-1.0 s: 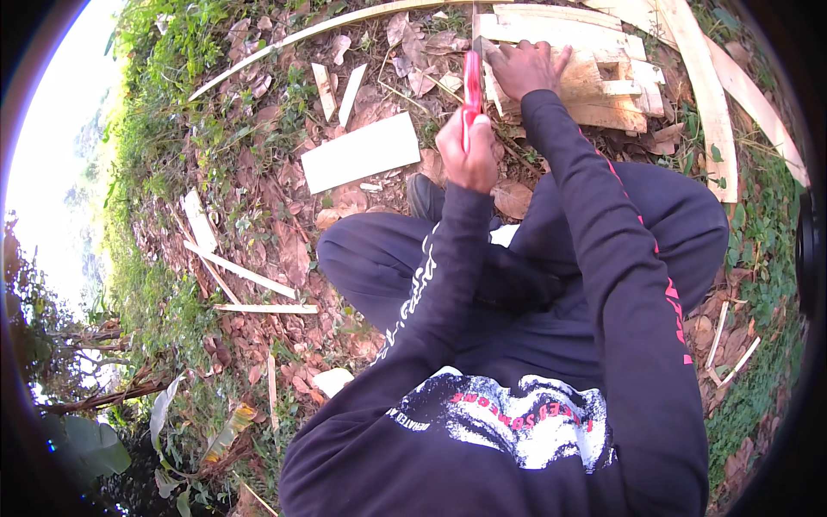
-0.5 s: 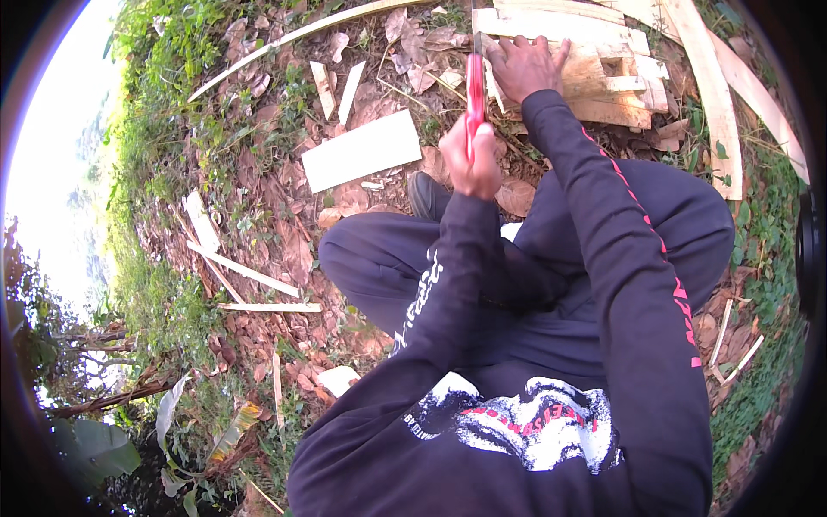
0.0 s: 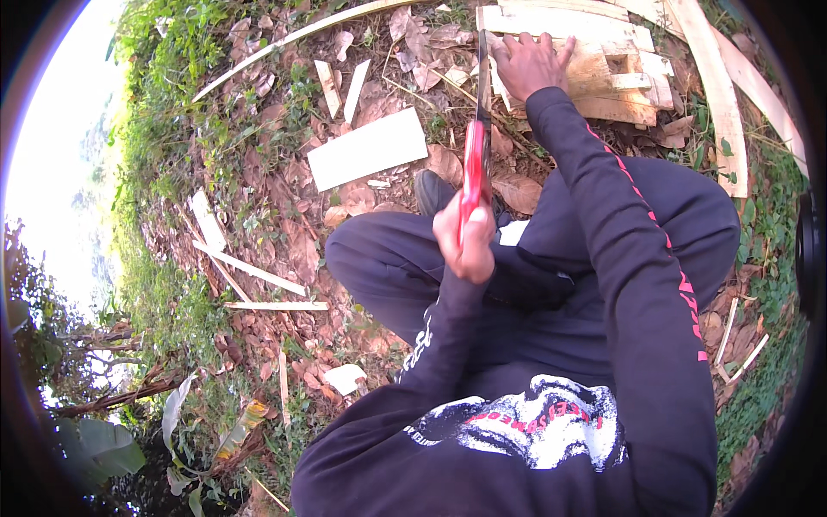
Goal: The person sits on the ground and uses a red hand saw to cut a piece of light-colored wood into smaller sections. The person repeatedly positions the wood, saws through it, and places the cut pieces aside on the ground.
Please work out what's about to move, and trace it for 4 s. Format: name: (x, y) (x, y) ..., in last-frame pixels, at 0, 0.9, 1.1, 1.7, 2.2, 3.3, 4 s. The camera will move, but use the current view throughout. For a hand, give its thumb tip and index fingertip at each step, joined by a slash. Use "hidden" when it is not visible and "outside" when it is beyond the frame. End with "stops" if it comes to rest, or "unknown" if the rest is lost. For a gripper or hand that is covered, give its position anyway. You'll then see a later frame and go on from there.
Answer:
red-handled hand saw: (477, 136) (474, 42) (473, 129) (466, 84) (471, 50) (464, 133) (467, 132)
left hand: (478, 206)/(484, 217) (477, 84)/(485, 108) (471, 197)/(482, 209) (473, 134)/(478, 158) (477, 96)/(484, 119) (453, 199)/(462, 224) (451, 197)/(465, 219)

